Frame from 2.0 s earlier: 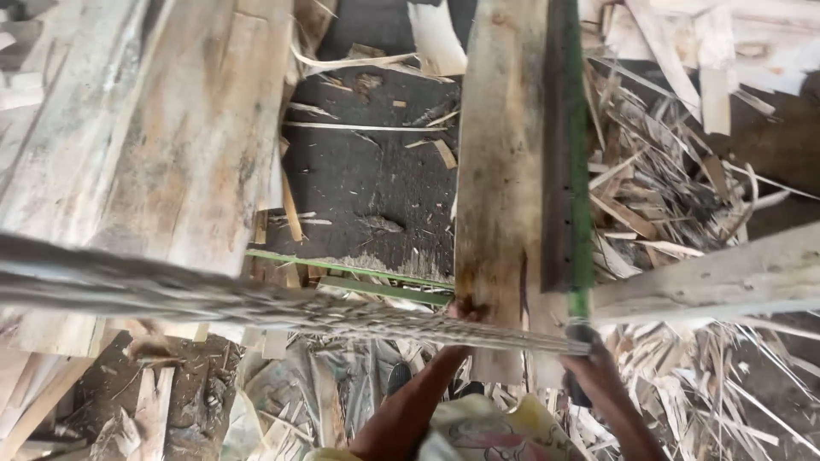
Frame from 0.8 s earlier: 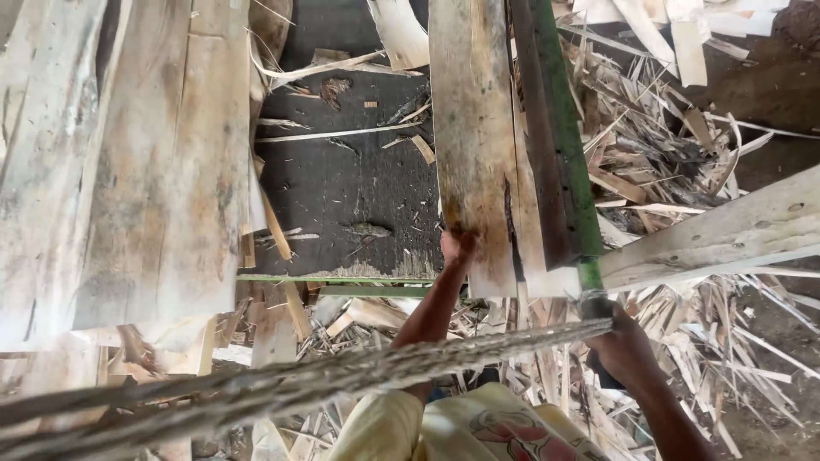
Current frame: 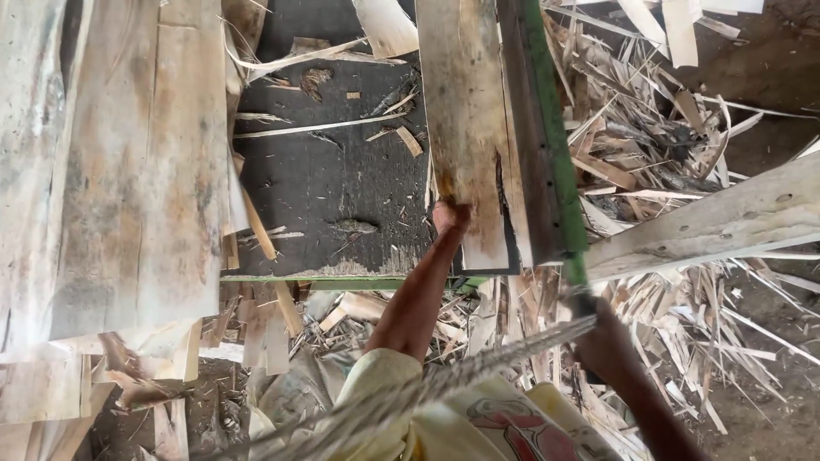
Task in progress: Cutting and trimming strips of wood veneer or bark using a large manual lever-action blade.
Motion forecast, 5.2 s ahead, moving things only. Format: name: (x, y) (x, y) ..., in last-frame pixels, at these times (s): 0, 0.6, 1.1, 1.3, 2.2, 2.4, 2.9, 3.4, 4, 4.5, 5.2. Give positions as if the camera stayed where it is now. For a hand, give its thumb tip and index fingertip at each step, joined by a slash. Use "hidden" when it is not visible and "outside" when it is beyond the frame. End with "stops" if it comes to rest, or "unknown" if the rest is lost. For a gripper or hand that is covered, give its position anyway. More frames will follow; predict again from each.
long knotted wood veneer strip: (466, 96) (464, 85) (444, 110) (430, 131) (430, 115) (440, 91) (454, 156) (468, 147) (468, 137) stops
green lever cutting blade with handle: (550, 134) (541, 129) (556, 116) (550, 116) (572, 117) (577, 123) (569, 126) (561, 118) (552, 119) (547, 128) (547, 136)
left hand: (471, 204)/(456, 207) (461, 215)/(456, 219) (432, 276)/(427, 276) (416, 305)/(394, 293) (445, 245)/(438, 233) (432, 220)/(430, 214) (414, 268)/(410, 253) (447, 276)/(440, 255) (455, 260)/(443, 235) (455, 259)/(448, 235) (456, 239)/(452, 218)
right hand: (568, 316)/(572, 308) (561, 325)/(557, 315) (580, 330)/(581, 327) (575, 324)/(579, 326) (585, 325)/(591, 324) (584, 327)/(592, 327) (579, 334)/(586, 330) (574, 323)/(578, 323) (579, 329)/(582, 317) (573, 326)/(580, 313) (563, 323)/(573, 311)

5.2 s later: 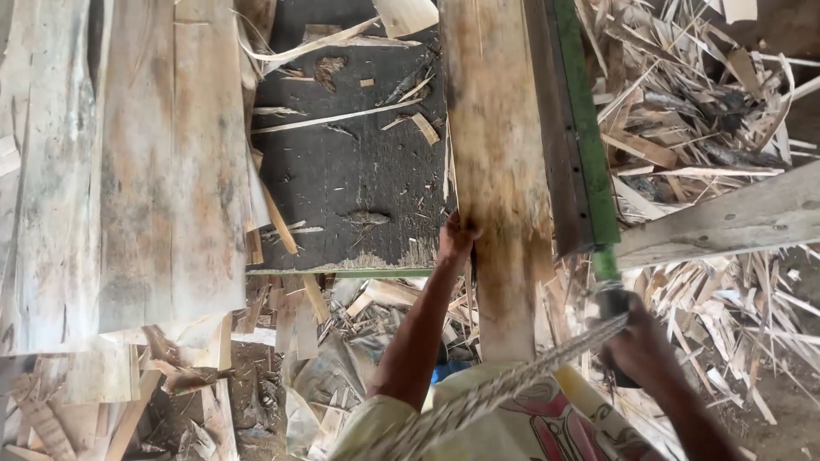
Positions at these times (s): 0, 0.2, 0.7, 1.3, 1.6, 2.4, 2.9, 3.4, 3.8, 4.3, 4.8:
long knotted wood veneer strip: (496, 115) (489, 116) (493, 121) (501, 121) (492, 110) (435, 145) (406, 137) (278, 155) (303, 176) (342, 185) (354, 191)
green lever cutting blade with handle: (578, 115) (579, 115) (570, 133) (592, 137) (592, 127) (592, 103) (606, 140) (580, 148) (593, 143) (573, 143) (588, 144)
left hand: (481, 227)/(477, 205) (479, 213)/(469, 196) (473, 205)/(470, 196) (489, 155)/(469, 158) (471, 152)/(468, 148) (400, 213)/(391, 198) (382, 181)/(378, 166) (371, 195)/(367, 191) (367, 201)/(374, 198) (425, 203)/(428, 201) (404, 209)/(408, 210)
right hand: (593, 316)/(604, 303) (608, 318)/(622, 304) (588, 318)/(595, 298) (602, 305)/(622, 295) (604, 310)/(628, 300) (611, 311)/(621, 311) (621, 318)/(621, 312) (594, 320)/(611, 317) (609, 314)/(618, 306) (599, 321)/(606, 309) (601, 323)/(618, 315)

